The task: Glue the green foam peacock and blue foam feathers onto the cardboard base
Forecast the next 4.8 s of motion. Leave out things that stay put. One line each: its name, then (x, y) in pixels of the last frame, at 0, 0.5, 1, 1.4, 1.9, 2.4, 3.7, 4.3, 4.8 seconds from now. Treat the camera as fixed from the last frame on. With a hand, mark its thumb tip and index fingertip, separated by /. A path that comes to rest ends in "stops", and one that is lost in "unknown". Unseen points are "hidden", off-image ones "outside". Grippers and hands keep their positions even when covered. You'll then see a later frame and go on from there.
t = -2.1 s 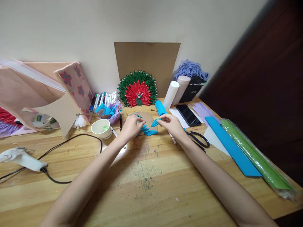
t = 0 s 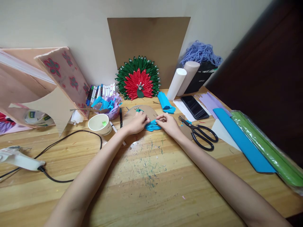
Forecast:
left hand: (149, 120)/(148, 124) (151, 121)/(149, 123) (150, 120)/(150, 123) (152, 121)/(150, 123) (151, 122)/(150, 123) (148, 117)/(148, 118) (143, 112)/(142, 114) stops
right hand: (156, 121)/(157, 119) (155, 122)/(155, 121) (155, 122)/(155, 122) (155, 122)/(155, 122) (155, 123)/(155, 122) (156, 123)/(154, 123) (155, 125)/(152, 125) (155, 124)/(152, 125) (150, 123)/(148, 121)

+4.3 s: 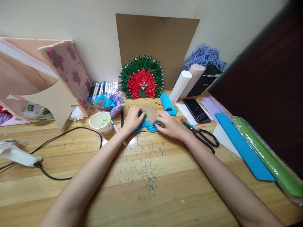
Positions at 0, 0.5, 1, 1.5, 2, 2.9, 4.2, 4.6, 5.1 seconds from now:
right hand: (157, 125)/(154, 125) (152, 124)/(150, 122) (153, 127)/(153, 127) (153, 132)/(154, 131) (153, 129)/(155, 132) (155, 129)/(155, 131) (155, 132)/(154, 133) (155, 131)/(155, 133) (155, 129)/(155, 131)

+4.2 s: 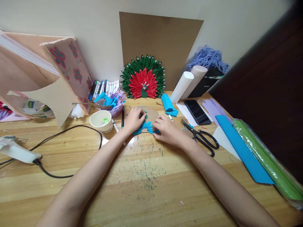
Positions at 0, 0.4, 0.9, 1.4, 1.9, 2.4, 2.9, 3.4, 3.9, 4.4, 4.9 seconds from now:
right hand: (155, 132)/(155, 133) (155, 131)/(155, 133) (156, 129)/(155, 131) (154, 129)/(154, 131) (154, 128)/(154, 131) (159, 125)/(158, 126) (158, 126)/(155, 127) (157, 127)/(153, 129) (157, 127)/(156, 128) stops

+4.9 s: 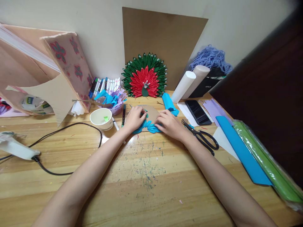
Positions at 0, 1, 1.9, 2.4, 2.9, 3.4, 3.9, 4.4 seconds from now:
left hand: (146, 114)/(145, 116) (146, 114)/(145, 115) (146, 114)/(145, 115) (146, 114)/(145, 115) (145, 113)/(145, 115) (145, 112)/(145, 114) (144, 111)/(145, 114) (152, 113)/(153, 111)
right hand: (155, 124)/(155, 125) (152, 124)/(154, 126) (155, 125)/(158, 127) (155, 125)/(154, 125) (161, 123)/(158, 125) (160, 124)/(158, 124) (176, 111)/(171, 114) (184, 117)/(182, 116)

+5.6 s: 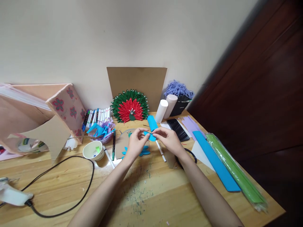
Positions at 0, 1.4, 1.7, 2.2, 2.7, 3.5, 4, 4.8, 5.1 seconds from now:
right hand: (153, 134)/(153, 134) (155, 134)/(153, 134) (157, 136)/(156, 137) (156, 136)/(154, 137) (155, 138)/(152, 138) (158, 136)/(158, 137) (155, 135)/(154, 135) stops

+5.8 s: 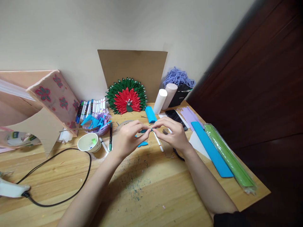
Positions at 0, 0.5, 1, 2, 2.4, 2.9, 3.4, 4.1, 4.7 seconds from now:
left hand: (149, 131)/(150, 131) (144, 126)/(146, 126) (152, 130)/(151, 132) (146, 129)/(147, 130) (147, 129)/(148, 131) (148, 131)/(152, 124) (148, 130)/(153, 126) (147, 130)/(149, 130) (144, 130)/(146, 131)

